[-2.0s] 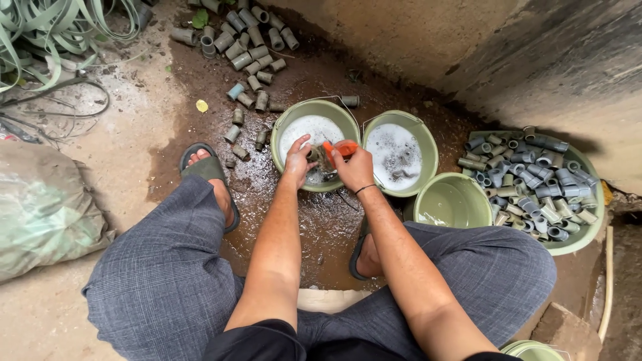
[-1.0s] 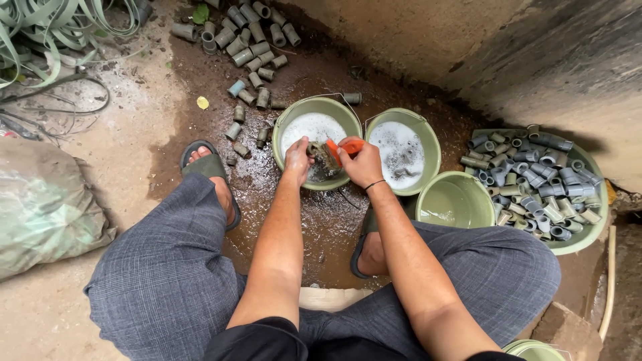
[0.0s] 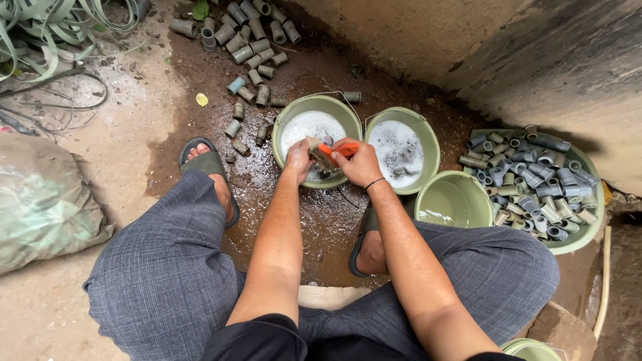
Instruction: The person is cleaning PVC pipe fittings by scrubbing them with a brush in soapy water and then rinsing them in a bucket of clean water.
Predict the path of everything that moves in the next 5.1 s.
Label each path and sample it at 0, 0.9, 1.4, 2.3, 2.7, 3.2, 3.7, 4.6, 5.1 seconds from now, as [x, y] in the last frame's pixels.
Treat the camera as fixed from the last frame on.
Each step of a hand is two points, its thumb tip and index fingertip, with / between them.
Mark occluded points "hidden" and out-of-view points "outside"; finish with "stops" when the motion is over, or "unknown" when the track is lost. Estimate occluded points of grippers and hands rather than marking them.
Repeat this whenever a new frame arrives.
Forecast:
orange-handled brush: [331, 150] [337, 146] [332, 150] [337, 146] [336, 148] [332, 150] [359, 125] [339, 114] [339, 114]
maroon scouring pad: hidden hidden hidden hidden hidden hidden [327, 148] [322, 163] [323, 149]
left hand: [309, 139]/[313, 142] [310, 140]/[312, 144] [313, 141]/[315, 145] [321, 158]/[318, 143] [321, 158]/[322, 145] [322, 157]/[325, 143] [320, 151]/[312, 138] [309, 131]/[307, 138] [320, 132]/[317, 138]
right hand: [334, 153]/[331, 147] [334, 152]/[334, 149] [333, 154]/[332, 148] [338, 148]/[337, 141] [336, 155]/[334, 148] [336, 156]/[333, 149] [369, 130]/[379, 117] [316, 152]/[318, 159] [321, 158]/[323, 148]

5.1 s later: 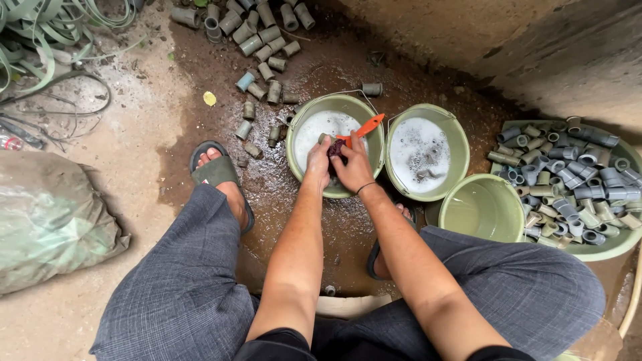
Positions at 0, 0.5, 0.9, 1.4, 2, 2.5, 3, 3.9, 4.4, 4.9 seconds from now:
gray-green PVC pipe fitting: [325, 141] [338, 142] [334, 142] [338, 141] [338, 138] [320, 136] [343, 141] [354, 118] [348, 118] [358, 108]
maroon scouring pad: [337, 150] [340, 157] [339, 158] [341, 159] [340, 157] [331, 164] [348, 153] [352, 156] [353, 143] [370, 136]
left hand: [333, 133]/[330, 138] [333, 137]/[333, 137] [330, 133]/[329, 138] [332, 136]/[332, 140] [337, 143]/[324, 119] [324, 135]/[311, 121] [341, 124]/[346, 138] [361, 106]/[353, 107] [356, 120]/[347, 113] [357, 111]/[356, 90]
right hand: [334, 160]/[336, 148] [346, 147]/[343, 146] [345, 144]/[343, 143] [345, 140]/[343, 140] [346, 140]/[342, 142] [329, 163]/[329, 161] [347, 151]/[346, 146] [357, 124]/[360, 130] [362, 117]/[356, 120] [376, 119]/[372, 122]

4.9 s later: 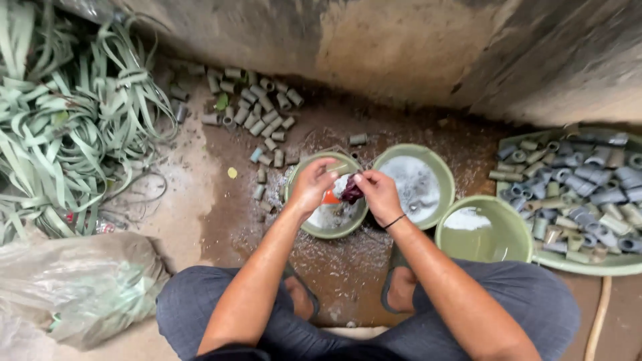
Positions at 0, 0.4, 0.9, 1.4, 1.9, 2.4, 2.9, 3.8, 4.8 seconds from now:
gray-green PVC pipe fitting: [336, 170] [339, 171] [334, 196] [335, 188] [333, 193] [336, 197] [333, 185] [330, 191] [335, 176]
maroon scouring pad: [352, 190] [355, 193] [345, 208] [347, 203] [345, 204] [344, 202] [349, 197] [344, 201] [348, 193]
left hand: [334, 173]/[332, 156] [335, 174]/[337, 155] [325, 189]/[329, 192] [327, 186]/[327, 168] [328, 178]/[327, 186] [325, 194]/[331, 186] [330, 192]/[332, 171] [327, 173]/[330, 192] [335, 173]/[332, 163]
right hand: [354, 175]/[354, 177] [349, 174]/[349, 172] [344, 211]/[334, 205] [341, 203]/[332, 199] [343, 206]/[337, 200] [343, 208]/[342, 206] [345, 198]/[339, 191] [342, 202]/[336, 196] [344, 193]/[343, 188]

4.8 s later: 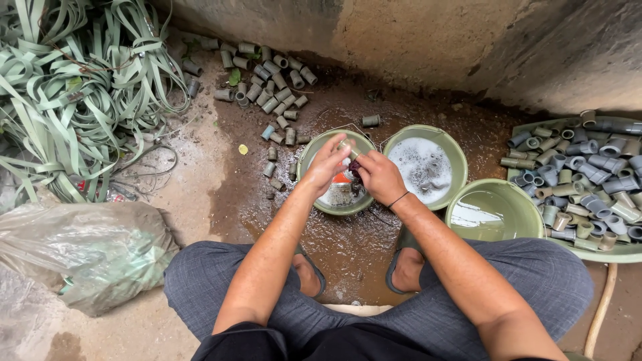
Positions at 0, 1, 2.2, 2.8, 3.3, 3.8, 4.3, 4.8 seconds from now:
gray-green PVC pipe fitting: [349, 149] [340, 143] [350, 157] [346, 159] [318, 167] [342, 158] [370, 147] [417, 145]
gray abrasive sheet: [432, 168] [432, 168] [432, 168] [432, 168] [432, 168] [432, 168] [421, 176] [431, 163]
left hand: [351, 146]/[347, 138] [338, 152]/[342, 138] [342, 155]/[346, 151] [339, 155]/[342, 149] [327, 168]/[319, 163] [328, 178]/[323, 176] [374, 148]/[368, 140] [408, 136]/[413, 135]
right hand: [356, 169]/[355, 163] [359, 165]/[353, 151] [357, 172]/[352, 158] [357, 176]/[350, 163] [361, 180]/[360, 176] [459, 146]/[454, 139] [417, 172]/[423, 170] [433, 164]/[435, 156]

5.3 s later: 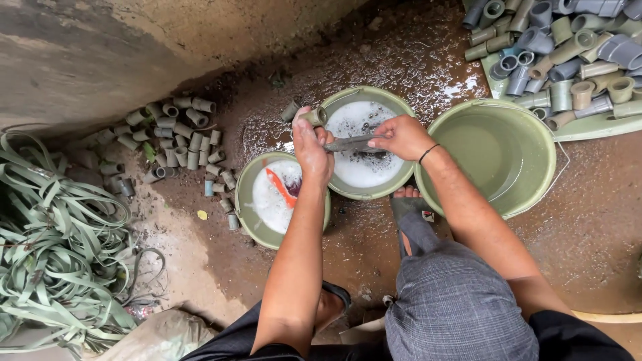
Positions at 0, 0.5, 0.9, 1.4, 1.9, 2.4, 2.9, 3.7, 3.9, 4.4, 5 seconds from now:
gray-green PVC pipe fitting: [315, 117] [343, 139] [351, 130] [354, 133] [353, 125] [350, 127] [357, 127] [359, 126] [330, 116] [354, 129] [400, 127]
gray abrasive sheet: [354, 144] [369, 137] [369, 140] [366, 142] [367, 144] [367, 147] [368, 146] [370, 148] [367, 134] stops
left hand: [296, 119]/[310, 106] [351, 140]/[345, 133] [344, 127]/[345, 124] [347, 130]/[341, 111] [355, 129]/[354, 106] [364, 123]/[358, 121] [357, 131]/[354, 106] [364, 129]/[354, 110] [350, 117]/[332, 113] [359, 137]/[360, 115] [356, 143]/[349, 138]
right hand: [373, 146]/[375, 134] [363, 145]/[364, 146] [368, 132]/[368, 128] [365, 145]/[358, 132] [359, 159]/[358, 136] [368, 158]/[359, 140] [368, 156]/[360, 139] [373, 153]/[361, 133] [383, 147]/[365, 128] [382, 146]/[364, 123] [371, 149]/[368, 135]

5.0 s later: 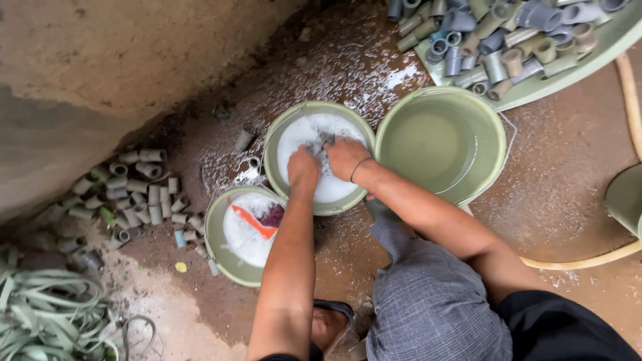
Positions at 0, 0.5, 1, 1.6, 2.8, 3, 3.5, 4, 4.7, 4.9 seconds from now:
gray-green PVC pipe fitting: [348, 134] [389, 124] hidden hidden hidden hidden [422, 146] [428, 130] [422, 128] [420, 127]
left hand: [316, 154]/[307, 150] [395, 138]/[386, 117] [424, 162]/[425, 162] [426, 155]/[422, 168] [417, 157]/[419, 156] [417, 158]/[419, 157] [420, 158]/[422, 155] [425, 162]/[422, 162] [284, 172]/[283, 160] [279, 202]/[275, 188]
right hand: [329, 159]/[323, 146] [383, 129]/[384, 109] [434, 142]/[438, 137] [426, 134]/[432, 138] [421, 131]/[421, 120] [426, 124]/[429, 122] [414, 138]/[412, 128] [423, 112]/[420, 115] [413, 148]/[420, 150] [402, 136]/[403, 133]

